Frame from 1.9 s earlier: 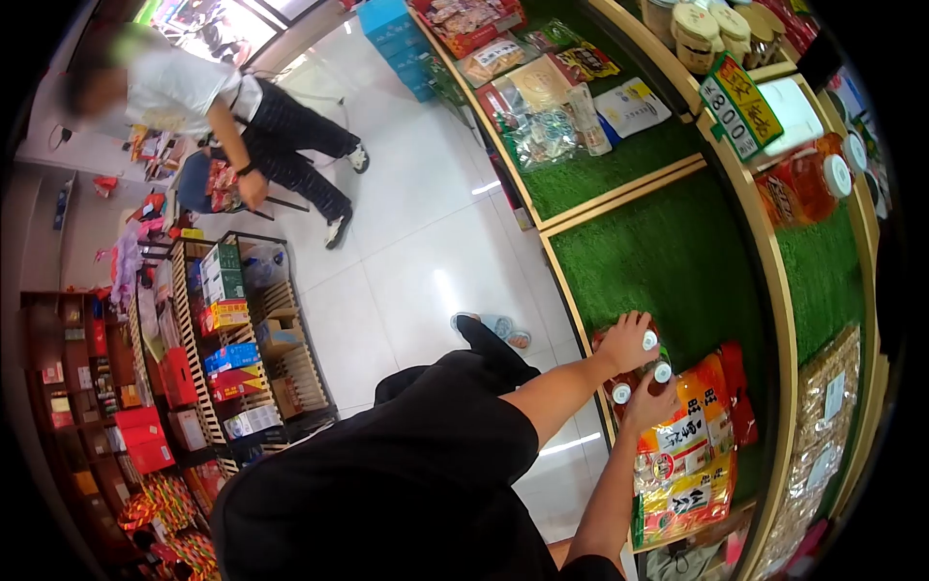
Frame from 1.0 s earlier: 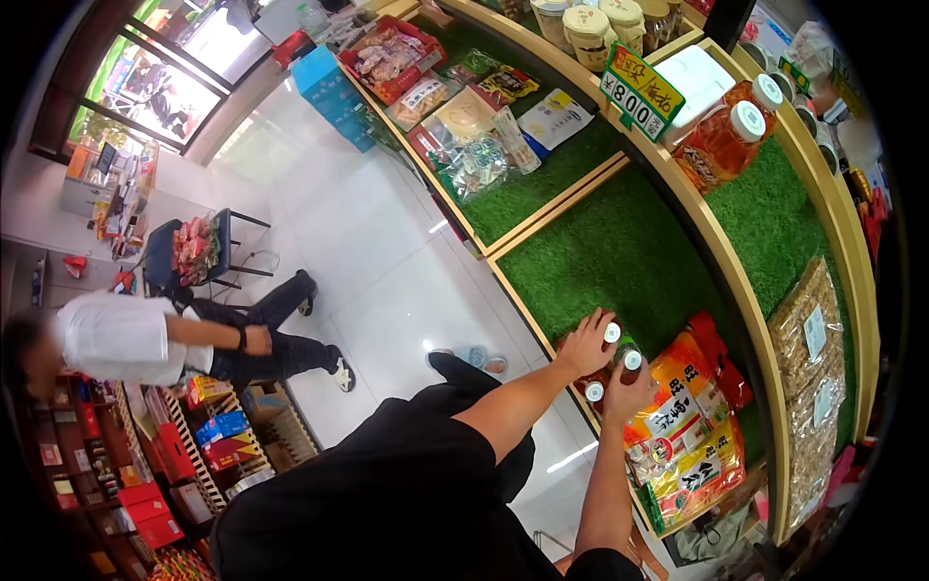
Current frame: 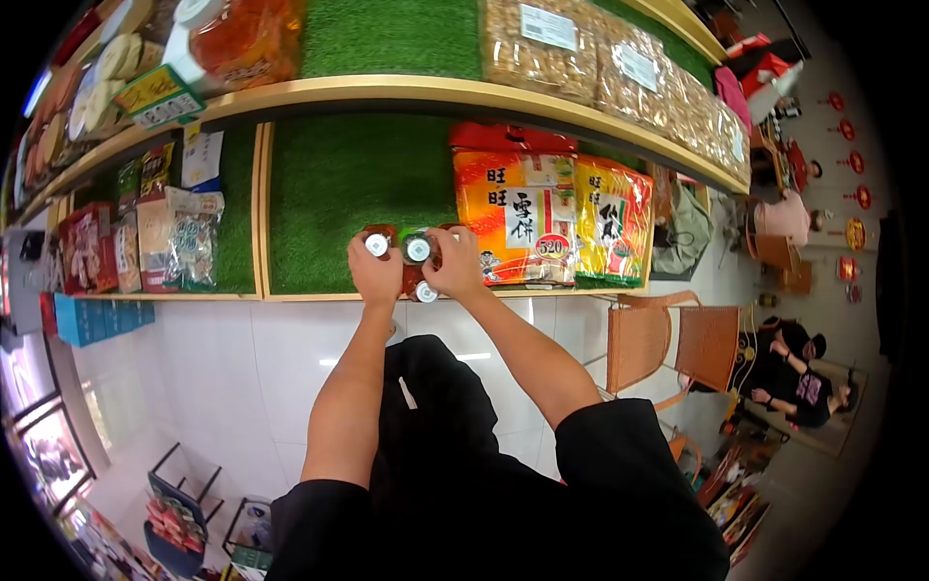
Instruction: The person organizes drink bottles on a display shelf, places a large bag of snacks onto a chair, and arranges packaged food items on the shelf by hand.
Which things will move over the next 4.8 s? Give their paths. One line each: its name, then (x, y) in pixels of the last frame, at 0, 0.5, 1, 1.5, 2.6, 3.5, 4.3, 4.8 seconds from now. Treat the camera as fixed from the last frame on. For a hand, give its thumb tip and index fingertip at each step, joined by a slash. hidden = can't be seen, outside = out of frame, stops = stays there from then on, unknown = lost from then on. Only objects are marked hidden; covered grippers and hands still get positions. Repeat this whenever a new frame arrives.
right hand: (434, 259)/(434, 232) (423, 249)/(439, 227) (424, 257)/(438, 227) (427, 247)/(438, 246) (418, 255)/(430, 252) (426, 249)/(434, 244) stops

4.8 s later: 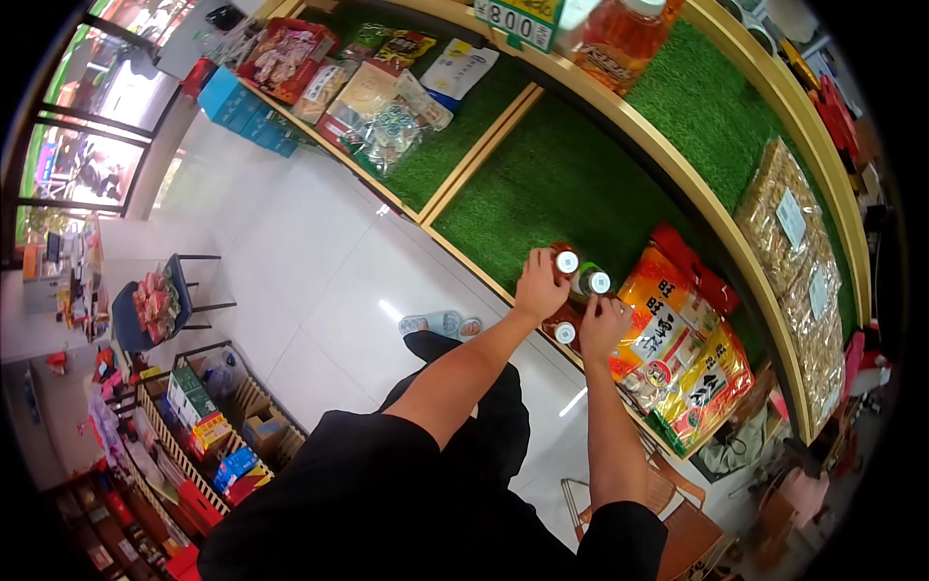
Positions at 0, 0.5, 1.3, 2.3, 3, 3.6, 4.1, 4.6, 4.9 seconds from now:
amber iced tea bottle with white cap: (617, 39) (617, 39) (617, 39) (617, 39) (617, 39) (619, 39) (611, 71) (514, 217) (516, 243)
left hand: (564, 278)/(553, 254) (558, 277)/(554, 254) (556, 277)/(550, 258) (561, 281)/(551, 261) (533, 183)/(536, 179) (603, 56)/(602, 12) (542, 88)/(581, 37) (456, 204)/(501, 175) (468, 238)/(509, 216)
right hand: (594, 297)/(598, 306) (591, 304)/(596, 310) (593, 309)/(599, 312) (604, 309)/(616, 304) (636, 315)/(642, 316) (617, 89)/(693, 84) (576, 61)/(658, 60) (471, 186)/(539, 209) (486, 212)/(537, 231)

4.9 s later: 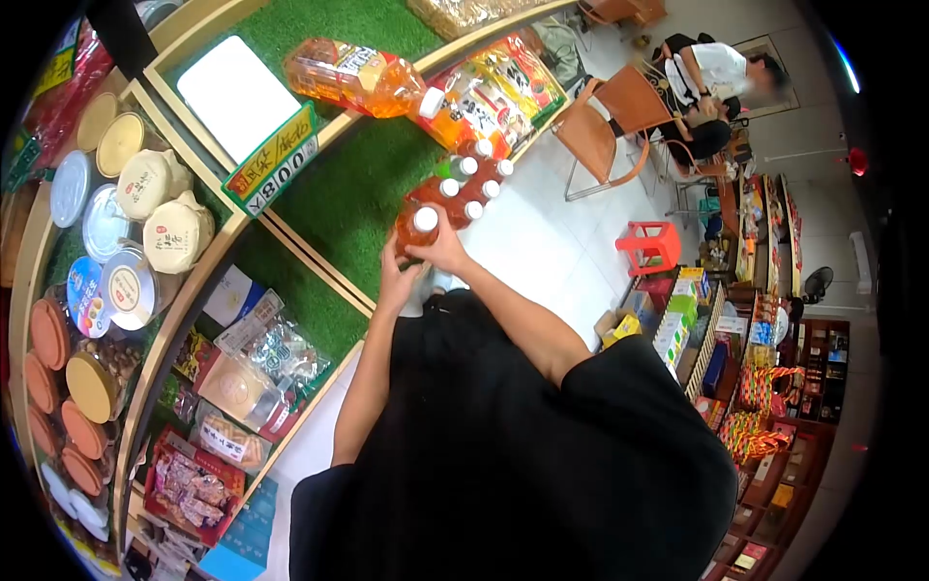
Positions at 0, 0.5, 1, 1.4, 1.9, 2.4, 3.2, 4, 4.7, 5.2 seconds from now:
amber iced tea bottle with white cap: (417, 228) (419, 255) (420, 250) (417, 244) (443, 231) (443, 239) stops
amber iced tea bottle with white cap: (360, 80) (360, 80) (360, 80) (360, 80) (360, 80) (355, 87) (401, 212) (417, 227) (412, 222) (413, 220)
left hand: (420, 268)/(397, 232) (427, 279)/(398, 259) (423, 266)/(401, 249) (431, 246)/(404, 243) (446, 250)/(426, 234) (436, 219)/(406, 215) (430, 231)/(387, 246) (453, 228)/(417, 249) (424, 208)/(405, 220) (423, 210)/(398, 224)
right hand: (406, 248)/(424, 205) (422, 276)/(423, 238) (436, 262)/(433, 232) (448, 249)/(430, 233) (490, 202)/(478, 191) (391, 126)/(384, 67) (416, 205)/(403, 187) (431, 223)/(407, 210) (461, 180)/(453, 169) (472, 171)/(465, 157)

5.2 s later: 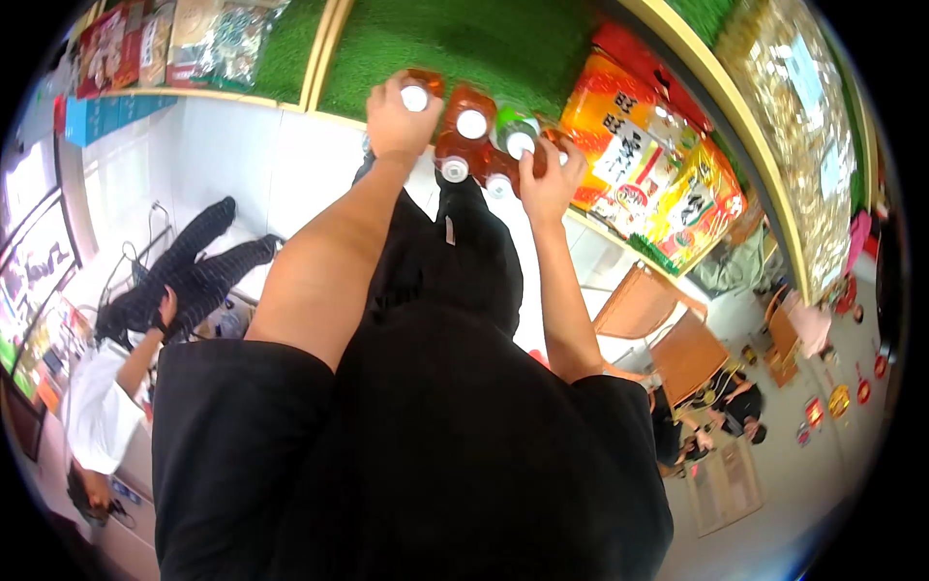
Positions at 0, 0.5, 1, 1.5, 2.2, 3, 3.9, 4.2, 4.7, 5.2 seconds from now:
left hand: (436, 99)/(406, 75) (431, 102)/(398, 78) (442, 108)/(407, 83) (440, 99)/(406, 78) (441, 98)/(402, 79) (439, 99)/(406, 82) (461, 119)/(448, 73) (513, 142)/(517, 106) (550, 167)/(551, 138) (573, 173)/(571, 149)
right hand: (525, 154)/(543, 140) (543, 158)/(544, 144) (555, 161)/(561, 140) (552, 155)/(573, 139) (549, 153)/(570, 138) (550, 152)/(566, 140) (549, 155)/(579, 147) (566, 198)/(590, 183) (607, 267)/(612, 260) (568, 214)/(577, 182)

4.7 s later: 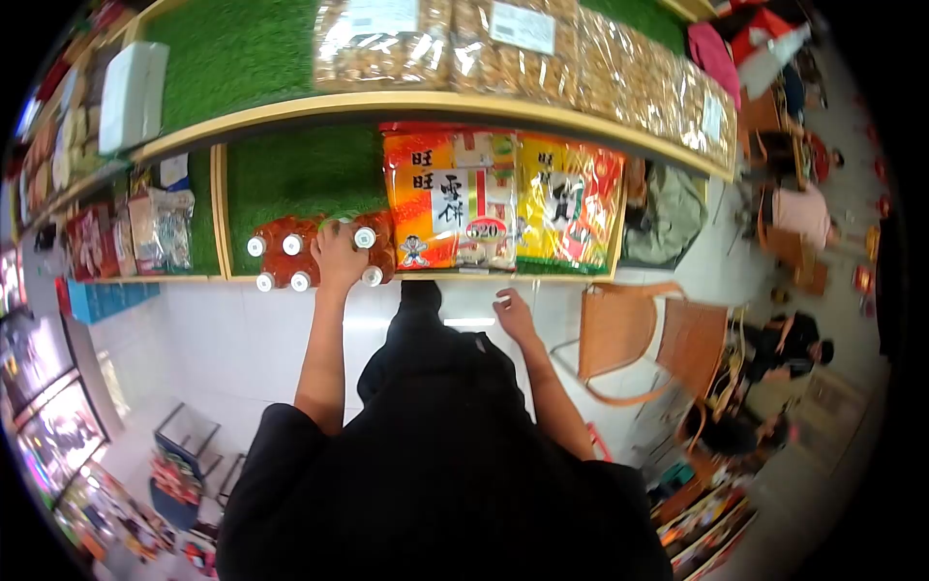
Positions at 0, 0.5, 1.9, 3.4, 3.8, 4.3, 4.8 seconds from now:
amber iced tea bottle with white cap: (370, 232) (370, 233) (218, 76) (225, 58) (255, 58) (277, 59) (270, 44)
amber iced tea bottle with white cap: (376, 269) (376, 269) (376, 269) (349, 288) outside outside outside
left hand: (359, 248)/(351, 226) (378, 242)/(366, 225) (279, 92)/(232, 73) (373, 321)/(343, 281) unknown
right hand: (493, 305)/(498, 295) (406, 277)/(404, 247) (260, 100)/(269, 32) (370, 303)/(341, 225) unknown

